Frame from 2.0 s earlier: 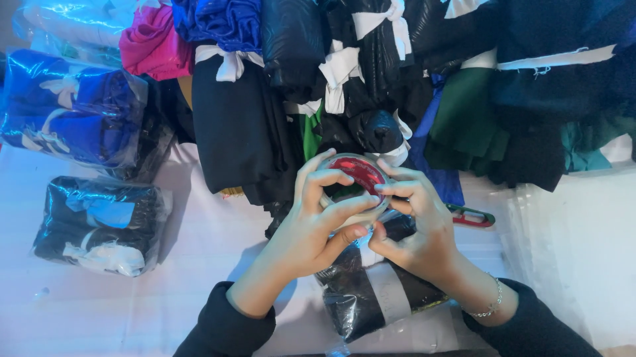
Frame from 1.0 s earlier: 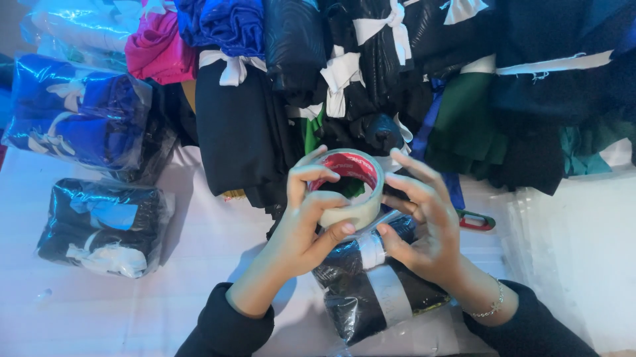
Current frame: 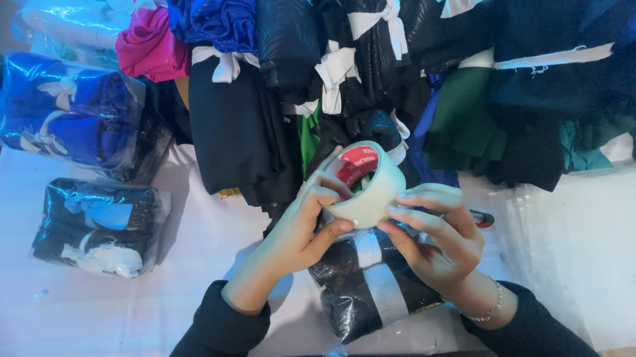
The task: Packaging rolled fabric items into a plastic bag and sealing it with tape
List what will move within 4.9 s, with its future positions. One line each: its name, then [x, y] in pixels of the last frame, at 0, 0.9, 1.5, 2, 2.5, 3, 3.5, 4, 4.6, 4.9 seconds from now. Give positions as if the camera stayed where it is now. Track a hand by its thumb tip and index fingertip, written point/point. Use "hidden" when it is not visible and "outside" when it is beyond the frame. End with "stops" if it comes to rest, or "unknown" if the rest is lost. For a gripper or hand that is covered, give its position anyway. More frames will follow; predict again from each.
clear tape roll with red core: [364, 184] [348, 184] [354, 188] [351, 184] [353, 181] [352, 183] [350, 177] [340, 170] stops
left hand: [347, 220]/[340, 209] [363, 230]/[356, 214] [367, 237]/[359, 217] [366, 233]/[356, 214] [360, 218]/[351, 207] [368, 226]/[358, 215] [351, 211]/[344, 198] [339, 206]/[329, 191] [343, 207]/[336, 192] [344, 208]/[337, 193]
right hand: [380, 222]/[394, 212] [390, 200]/[394, 200] [397, 202]/[402, 205] [389, 205]/[398, 202] [407, 198]/[401, 202] [398, 196]/[400, 202] [430, 196]/[422, 200] [433, 180]/[421, 177] [446, 182]/[439, 206] [401, 187]/[396, 191]

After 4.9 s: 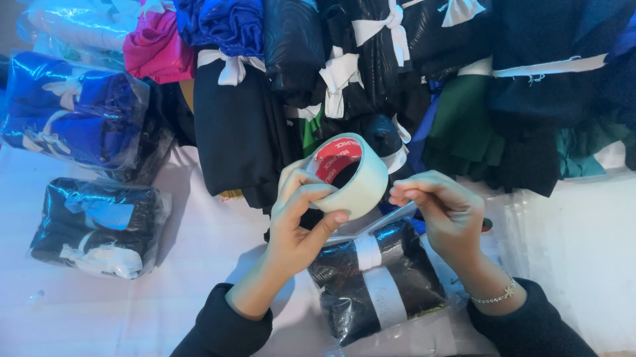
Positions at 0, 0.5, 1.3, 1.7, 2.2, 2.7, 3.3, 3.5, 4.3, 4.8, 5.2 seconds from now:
right hand: [403, 190]/[397, 194] [397, 197]/[395, 199] [466, 244]/[446, 229] [477, 250]/[445, 234] [460, 245]/[439, 239] [467, 253]/[444, 243] [450, 240]/[435, 242] [455, 243]/[432, 244] [435, 248]/[424, 252] [402, 235]/[383, 212] [398, 248]/[400, 228]

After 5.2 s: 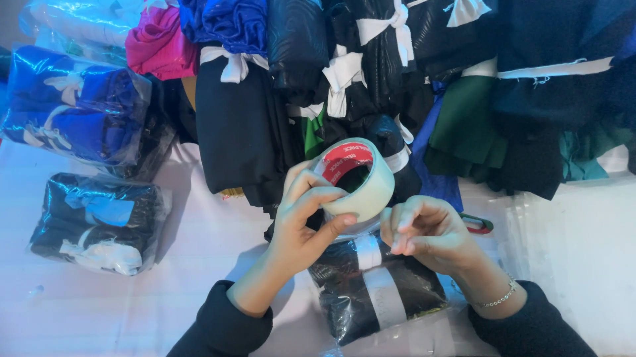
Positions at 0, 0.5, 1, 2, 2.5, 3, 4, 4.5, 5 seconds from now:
clear tape roll with red core: [354, 179] [358, 181] [353, 181] [341, 172] [341, 172] [336, 173] [344, 174] [369, 190] [373, 199]
left hand: [353, 213]/[349, 196] [362, 218]/[358, 207] [359, 218]/[360, 204] [348, 205]/[349, 199] [349, 205]/[350, 198] [343, 208]/[341, 199] [354, 207]/[355, 205] [365, 223]/[372, 212] [356, 227]/[367, 215]
right hand: [399, 249]/[401, 229] [417, 254]/[433, 242] [455, 261]/[429, 240] [445, 256]/[433, 252] [428, 196]/[426, 198] [396, 216]/[403, 196] [420, 205]/[423, 176] [382, 223]/[406, 183] [389, 234]/[406, 200]

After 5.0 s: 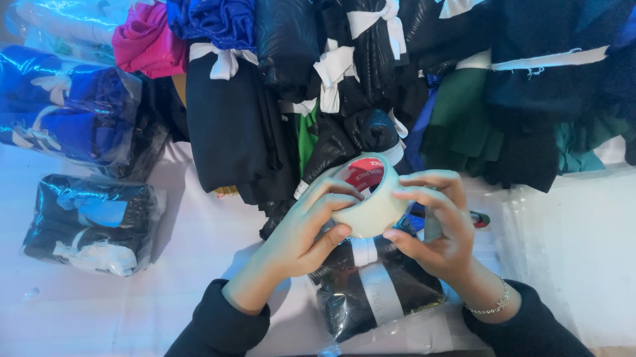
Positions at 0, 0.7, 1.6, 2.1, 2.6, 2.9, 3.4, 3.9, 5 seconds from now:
clear tape roll with red core: [367, 194] [351, 196] [351, 202] [351, 203] [352, 203] [353, 207] [351, 202] [355, 204] [358, 190]
left hand: [350, 223]/[361, 211] [360, 234]/[358, 195] [361, 233]/[366, 205] [358, 235]/[364, 207] [360, 232]/[368, 205] [358, 234]/[368, 204] [358, 228]/[365, 197] [361, 238]/[367, 210] [368, 229]/[347, 222]
right hand: [384, 229]/[400, 195] [383, 211]/[387, 181] [375, 217]/[385, 197] [378, 220]/[382, 196] [379, 220]/[382, 197] [388, 205]/[385, 200] [380, 219]/[385, 195] [386, 206]/[387, 201] [402, 204]/[404, 209]

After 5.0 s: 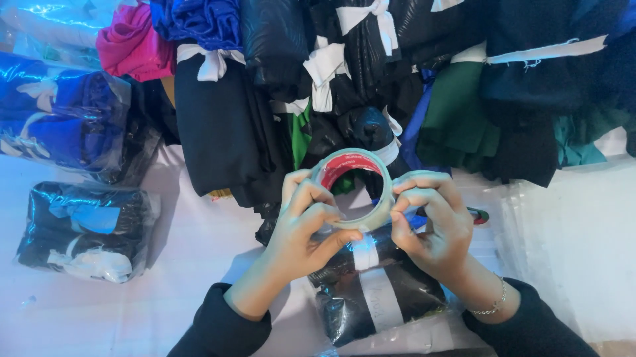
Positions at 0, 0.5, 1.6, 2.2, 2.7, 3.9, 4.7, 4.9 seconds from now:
clear tape roll with red core: [352, 190] [355, 189] [360, 190] [370, 204] [359, 234] [342, 210] [346, 215] [347, 213]
red and green thread snips: [477, 215] [477, 215] hidden hidden hidden [489, 176] [404, 195] [402, 195]
left hand: [363, 230]/[341, 224] [365, 231]/[341, 226] [362, 230]/[340, 222] [370, 251]/[349, 226] [368, 279]/[370, 219] [360, 249]/[352, 188] [363, 257]/[359, 196] [363, 256]/[359, 194]
right hand: [397, 204]/[399, 209] [389, 205]/[392, 209] [418, 187]/[413, 194] [423, 193]/[425, 196] [382, 203]/[385, 202] [494, 194]/[497, 166] [406, 209]/[398, 184] [405, 210]/[399, 185]

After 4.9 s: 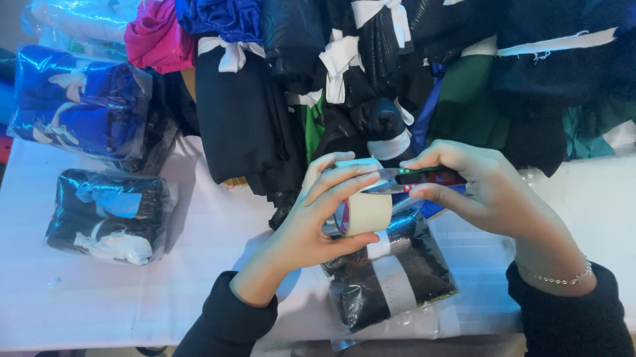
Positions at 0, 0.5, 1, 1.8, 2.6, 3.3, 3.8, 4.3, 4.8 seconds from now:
clear tape roll with red core: [362, 196] [363, 196] [362, 196] [362, 197] [374, 213] [364, 199] [362, 185] [349, 171] [358, 179]
red and green thread snips: [414, 179] [412, 181] [412, 182] [424, 162] [438, 163] [453, 165] stops
left hand: [376, 238]/[374, 178] [379, 236]/[375, 177] [378, 237]/[374, 178] [376, 237]/[366, 170] [388, 256]/[390, 194] [381, 234]/[382, 206] [378, 231]/[332, 159] [353, 199]/[347, 166] [360, 193]/[365, 203]
right hand: [417, 195]/[410, 171] [416, 197]/[407, 172] [414, 199]/[407, 173] [431, 182]/[430, 153] [402, 194]/[401, 187] [415, 200]/[409, 207] [455, 184]/[447, 190] [410, 206]/[425, 222] [377, 207]/[389, 222]

